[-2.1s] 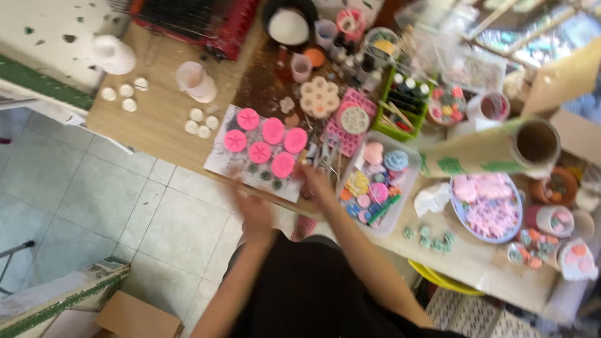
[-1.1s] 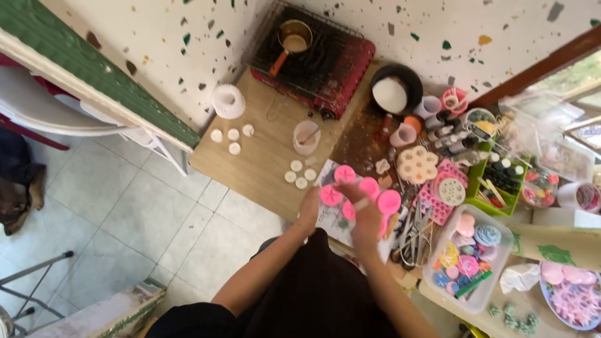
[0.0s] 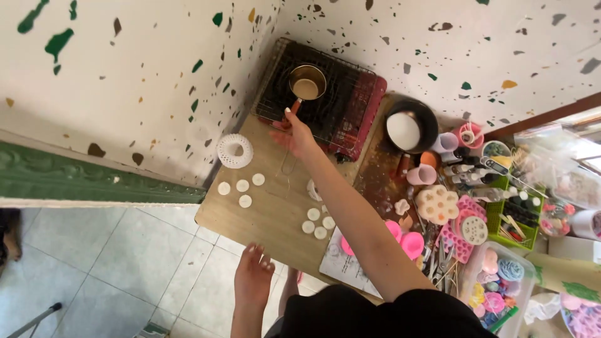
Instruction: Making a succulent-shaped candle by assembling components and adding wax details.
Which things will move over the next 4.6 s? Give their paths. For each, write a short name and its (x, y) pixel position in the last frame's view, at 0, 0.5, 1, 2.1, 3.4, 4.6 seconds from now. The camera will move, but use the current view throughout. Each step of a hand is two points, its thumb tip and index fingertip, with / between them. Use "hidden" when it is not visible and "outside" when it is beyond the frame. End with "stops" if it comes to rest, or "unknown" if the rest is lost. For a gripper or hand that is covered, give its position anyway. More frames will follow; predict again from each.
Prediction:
small steel saucepan with wooden handle: (307, 84) (331, 92) (384, 168) (350, 171) (344, 129) (348, 98)
left hand: (253, 250)/(254, 244) (287, 203)/(291, 200) (334, 175)/(337, 171) (318, 172)/(316, 170) (300, 188)/(303, 184) (294, 226)/(296, 219)
right hand: (290, 109)/(284, 116) (337, 132)/(329, 139) (390, 209)/(382, 215) (351, 212)/(354, 211) (356, 168)/(347, 175) (398, 129)/(394, 133)

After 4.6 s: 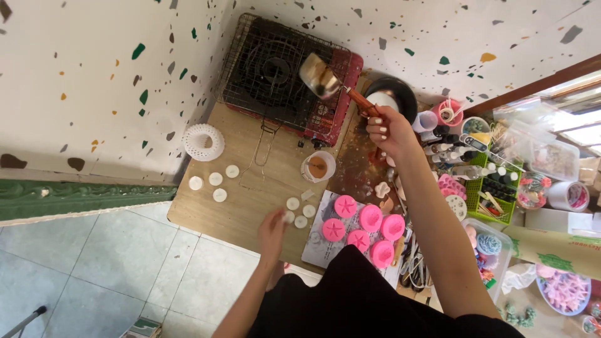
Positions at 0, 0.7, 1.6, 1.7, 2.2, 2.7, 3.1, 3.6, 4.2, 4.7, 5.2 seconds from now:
small steel saucepan with wooden handle: (321, 78) (317, 47) (350, 59) stops
white tealight candle: (309, 210) (309, 210) (309, 210) (309, 210) (314, 206) (318, 201) (379, 227) outside outside outside outside
green wax succulent: (381, 266) (381, 266) (381, 266) (381, 266) (381, 266) (381, 266) (386, 267) outside outside outside outside
left hand: (282, 217)/(283, 209) outside (232, 204)/(232, 212) (246, 205)/(241, 201) (316, 209)/(314, 186) (312, 203)/(306, 187) (361, 224)/(360, 204) (449, 318)/(466, 295) outside outside outside
right hand: (379, 106)/(375, 111) (350, 84)/(346, 85) (343, 247)/(343, 251) (336, 256)/(336, 257) (345, 276)/(347, 273) (369, 264)/(382, 259) (372, 263)/(382, 258) outside/(488, 335) outside outside/(490, 337) outside

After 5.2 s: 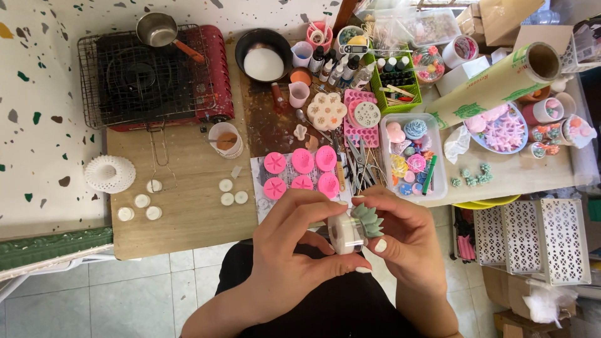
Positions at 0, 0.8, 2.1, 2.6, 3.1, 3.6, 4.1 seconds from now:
white tealight candle: (346, 233) (348, 230) (340, 217) (350, 243) (302, 190) (306, 164) (358, 160)
green wax succulent: (367, 222) (364, 226) (348, 224) (356, 256) (307, 193) (305, 166) (351, 163)
left hand: (364, 265)/(341, 203) (365, 263)/(347, 202) (329, 237)/(359, 197) (339, 276)/(367, 222) (300, 200)/(312, 172) (299, 169)/(303, 147) (353, 173)/(346, 141)
right hand: (377, 245)/(367, 204) (370, 250)/(365, 207) (350, 245)/(366, 210) (357, 270)/(372, 239) (460, 165)/(468, 164) (378, 201)/(377, 199) (356, 178)/(360, 180)

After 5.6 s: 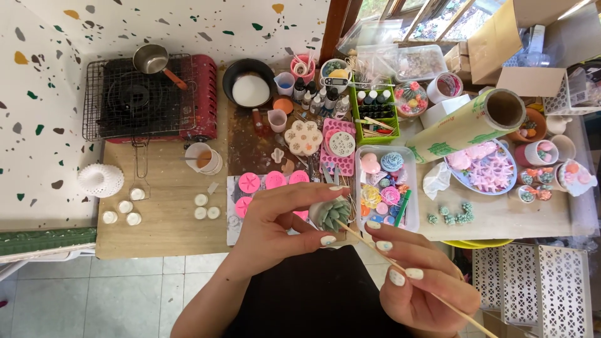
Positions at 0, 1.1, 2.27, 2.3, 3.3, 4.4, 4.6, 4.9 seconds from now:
white tealight candle: (324, 214) (305, 187) (300, 224) (300, 223) (301, 212) (261, 184) (248, 193) (222, 202)
green wax succulent: (334, 213) (312, 186) (313, 225) (313, 224) (316, 217) (264, 209) (254, 217) (233, 226)
thin wooden skewer: (418, 281) (348, 198) hidden hidden hidden hidden hidden hidden
left hand: (327, 234)/(336, 190) (307, 209)/(312, 163) (308, 254)/(312, 197) (308, 253)/(312, 197) (302, 238)/(311, 187) (234, 184)/(271, 170) (221, 195)/(258, 178) (194, 208)/(230, 186)
right hand: (395, 265)/(425, 263) (343, 211)/(344, 209) (331, 233)/(334, 223) (332, 232)/(336, 222) (314, 233)/(334, 210) (352, 214)/(352, 213) (327, 215)/(338, 217) (325, 214)/(333, 215)

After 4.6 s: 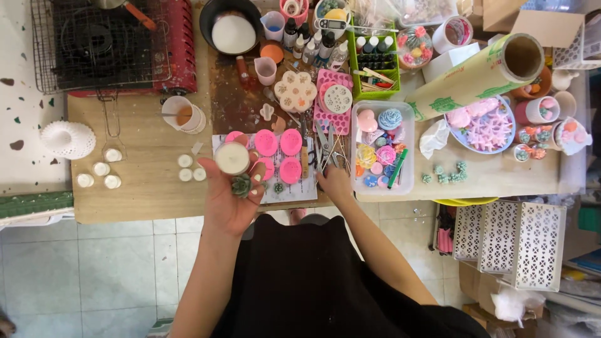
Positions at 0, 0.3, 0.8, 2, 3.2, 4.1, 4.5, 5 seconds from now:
white tealight candle: (232, 158) (202, 168) (107, 203) (24, 167) (24, 158) (23, 159) (27, 158) (32, 156)
green wax succulent: (240, 185) (217, 195) (136, 224) (34, 194) (27, 186) (24, 190) (30, 187) (36, 184)
clear plastic pipette: hidden hidden (328, 136) (179, 106) (176, 111) stops
left hand: (200, 160)/(243, 139) (168, 175)/(210, 149) (73, 225)/(106, 182) outside/(36, 150) outside/(32, 139) outside/(31, 139) outside/(36, 138) outside/(42, 135)
right hand: (318, 173)/(329, 175) (316, 172)/(325, 174) (331, 146)/(335, 141) (188, 106)/(184, 101) (177, 108)/(179, 107) stops

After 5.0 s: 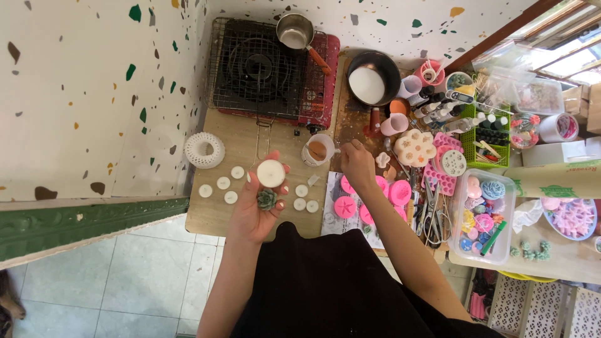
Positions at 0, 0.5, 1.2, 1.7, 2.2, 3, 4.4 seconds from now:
white tealight candle: (270, 174) (271, 169) (278, 166) (280, 166) (281, 166) (333, 185) (339, 202)
green wax succulent: (267, 199) (269, 194) (273, 190) (273, 189) (273, 189) (315, 212) (322, 232)
clear plastic pipette: (336, 151) (337, 150) (335, 145) (333, 146) (333, 145) (443, 166) (439, 217)
left hand: (247, 174)/(273, 155) (246, 167)/(275, 152) (255, 166)/(282, 152) (256, 164)/(284, 151) (257, 165)/(285, 150) (314, 186)/(336, 165) (319, 211)/(343, 181)
right hand: (344, 150)/(343, 150) (346, 148)/(346, 148) (342, 142)/(342, 143) (336, 142)/(338, 143) (338, 142)/(339, 143) (508, 168)/(496, 170) (484, 220)/(482, 207)

